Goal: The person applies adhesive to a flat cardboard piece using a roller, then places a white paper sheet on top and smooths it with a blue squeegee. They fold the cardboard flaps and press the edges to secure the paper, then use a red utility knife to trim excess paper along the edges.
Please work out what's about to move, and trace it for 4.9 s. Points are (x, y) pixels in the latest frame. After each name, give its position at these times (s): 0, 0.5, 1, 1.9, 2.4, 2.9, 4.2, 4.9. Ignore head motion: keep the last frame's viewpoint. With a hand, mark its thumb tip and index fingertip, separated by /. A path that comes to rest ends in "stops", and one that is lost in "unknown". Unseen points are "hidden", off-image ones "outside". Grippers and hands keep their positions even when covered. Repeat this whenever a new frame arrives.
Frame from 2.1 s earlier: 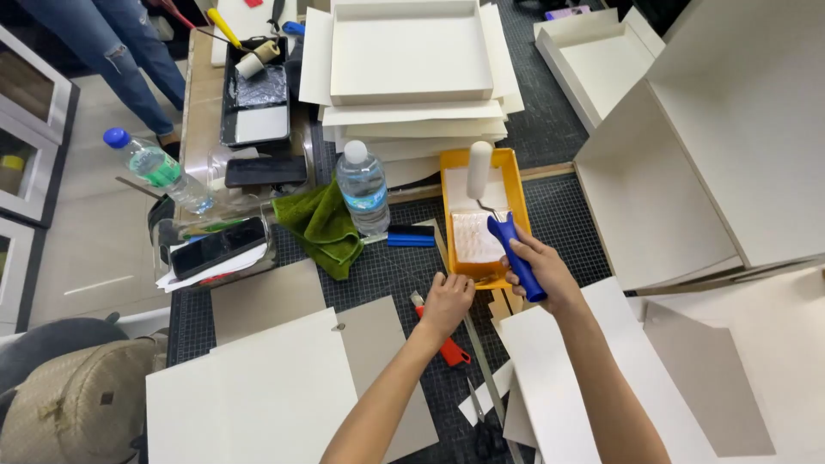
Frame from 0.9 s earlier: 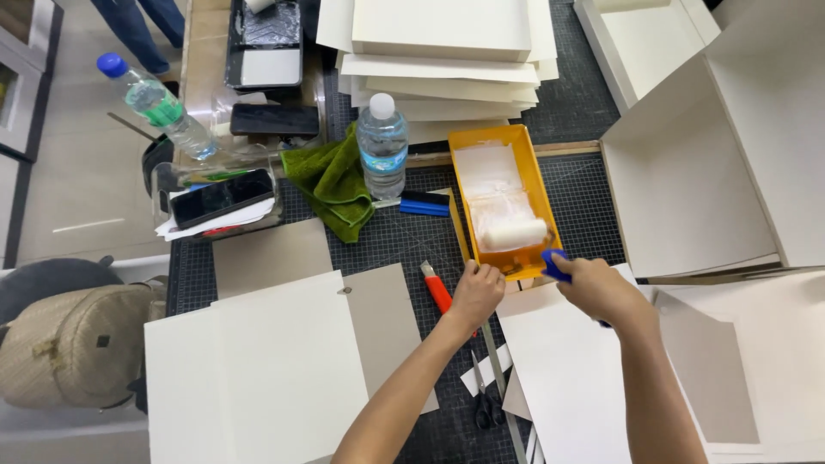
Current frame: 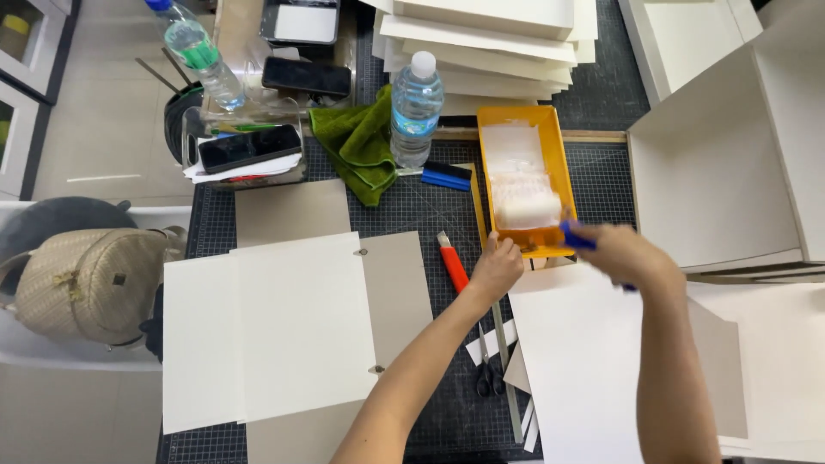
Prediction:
paint roller with blue handle: (567, 228) (548, 201) (427, 361) (381, 441) (373, 343) (358, 321) (369, 456) (379, 459)
flat cardboard box blank with white lining: (304, 325) (304, 325) (293, 324) (284, 329) (274, 336) stops
left hand: (511, 258)/(512, 261) (513, 262)/(516, 262) (354, 341)/(330, 319) outside (304, 375)/(297, 341) stops
right hand: (577, 255)/(569, 232) (552, 221)/(549, 198) (431, 416)/(446, 355) outside/(393, 438) (358, 374)/(367, 346) (345, 352)/(356, 324) outside/(369, 458) outside/(376, 460)

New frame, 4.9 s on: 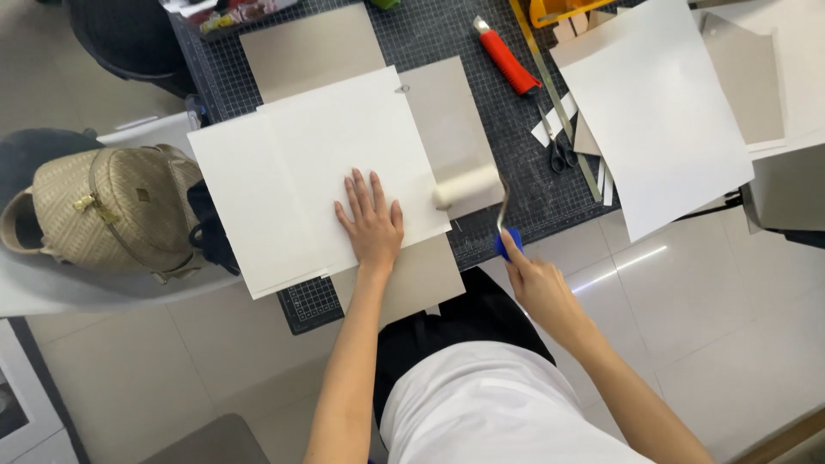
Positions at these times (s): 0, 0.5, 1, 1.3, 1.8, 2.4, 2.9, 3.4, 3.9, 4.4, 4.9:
paint roller with blue handle: (504, 233) (517, 239) (520, 236) (481, 121) (471, 89) (523, 221) (448, 101) (457, 115) (525, 239) outside outside
loose white paper sheet: (659, 116) (659, 116) (659, 116) (659, 116) (659, 116) (659, 116) (659, 116) (659, 116) (659, 116) (659, 116) (642, 124)
left hand: (395, 204)/(376, 175) (396, 204)/(374, 175) (394, 205)/(373, 176) (394, 206)/(374, 177) (395, 207)/(375, 178) (393, 202)/(370, 173) (394, 205)/(373, 176) (392, 203)/(372, 175) (395, 203)/(371, 173) (396, 205)/(373, 173) (378, 224)/(360, 196)
right hand: (511, 268)/(501, 237) (521, 275)/(512, 240) (525, 272)/(515, 236) (484, 153)/(477, 125) (476, 122)/(470, 96) (538, 254)/(524, 223) (459, 131)/(449, 106) (463, 144)/(455, 121) (539, 270)/(524, 239) (588, 8)/outside (687, 100)/(729, 87)

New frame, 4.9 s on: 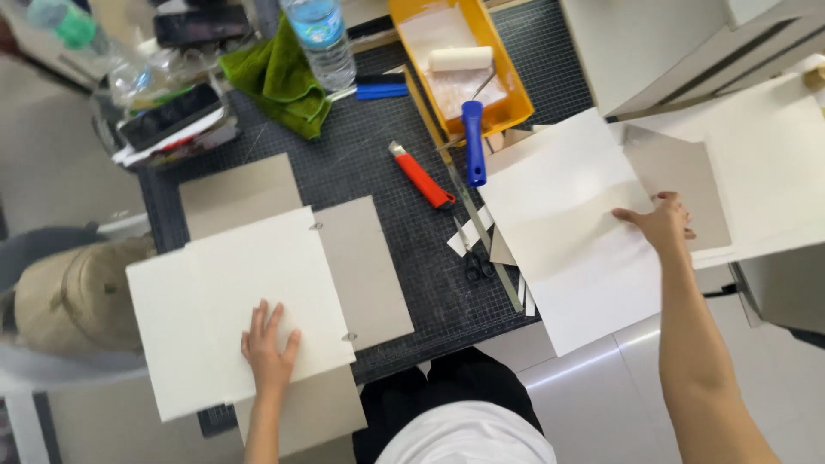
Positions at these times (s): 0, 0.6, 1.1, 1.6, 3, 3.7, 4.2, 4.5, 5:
loose white paper sheet: (577, 229) (583, 264) (447, 289) (428, 257) (531, 236) (438, 282) (409, 261) (403, 265) (402, 261)
left hand: (298, 332)/(280, 307) (474, 352)/(449, 316) (379, 370)/(382, 359) (351, 358)/(353, 348) (425, 310)/(427, 289) (358, 378)/(346, 370) (351, 365)/(352, 361) (338, 364)/(339, 361) (333, 360)/(337, 360)
right hand: (614, 211)/(660, 197) (643, 222)/(637, 196) (345, 237)/(361, 229) (328, 211)/(325, 207) unknown

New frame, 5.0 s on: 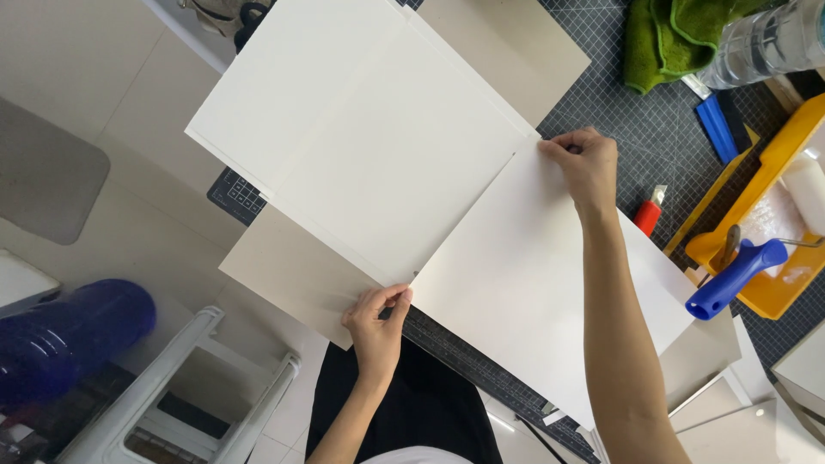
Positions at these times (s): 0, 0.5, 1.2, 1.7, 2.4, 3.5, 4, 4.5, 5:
loose white paper sheet: (544, 280) (542, 277) (544, 271) (542, 267) stops
left hand: (411, 292)/(410, 291) (409, 289)/(394, 298) (408, 289)/(393, 302) (404, 284)/(390, 298) (409, 284)/(390, 300) (406, 281)/(387, 299) (404, 289)/(391, 299) stops

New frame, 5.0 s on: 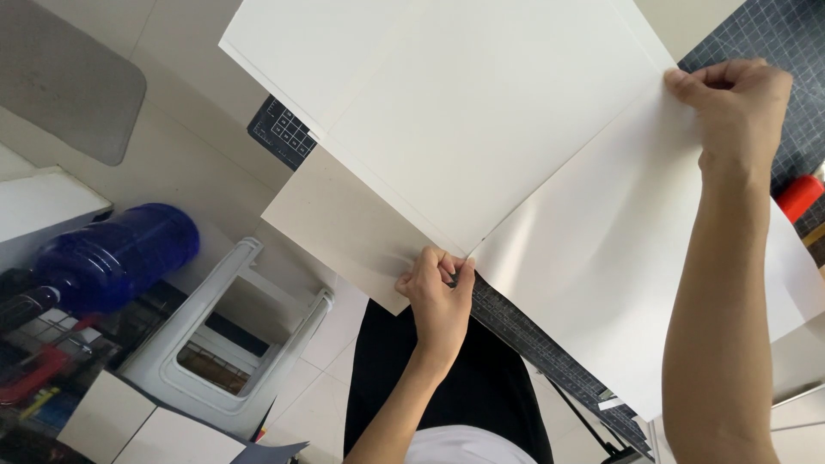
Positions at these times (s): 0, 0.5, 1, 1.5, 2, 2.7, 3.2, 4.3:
loose white paper sheet: (644, 249) (645, 249) (643, 249) (642, 248) (641, 248) (665, 260) (673, 271) (669, 272)
left hand: (470, 263)/(454, 276) (467, 263)/(453, 275) (468, 262)/(454, 272) (467, 263)/(452, 273) (468, 261)/(453, 270) (471, 261)/(498, 231) (483, 260)/(556, 227) (498, 327)/(504, 282)
right hand: (667, 72)/(687, 90) (667, 73)/(689, 93) (667, 73)/(689, 94) (666, 73)/(688, 94) (666, 73)/(689, 92) (666, 88)/(693, 87) (634, 119)/(656, 97) (534, 264)/(528, 225)

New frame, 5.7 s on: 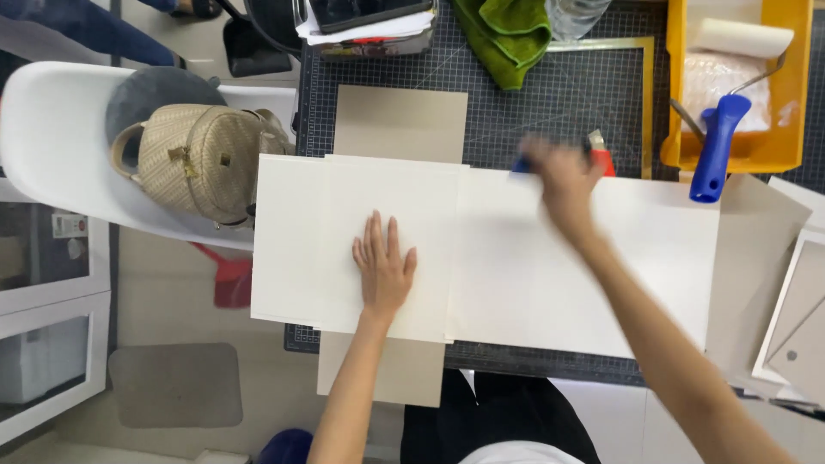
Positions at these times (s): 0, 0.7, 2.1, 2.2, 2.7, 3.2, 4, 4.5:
blue squeegee: (528, 162) (463, 212) (449, 320) (450, 317) (478, 238) (486, 210) (491, 167) (539, 177)
right hand: (528, 169)/(530, 164) (466, 221)/(463, 202) (448, 324)/(442, 306) (451, 320)/(446, 303) (474, 241)/(473, 221) (482, 214)/(485, 191) (481, 168)/(503, 146) (535, 184)/(557, 159)

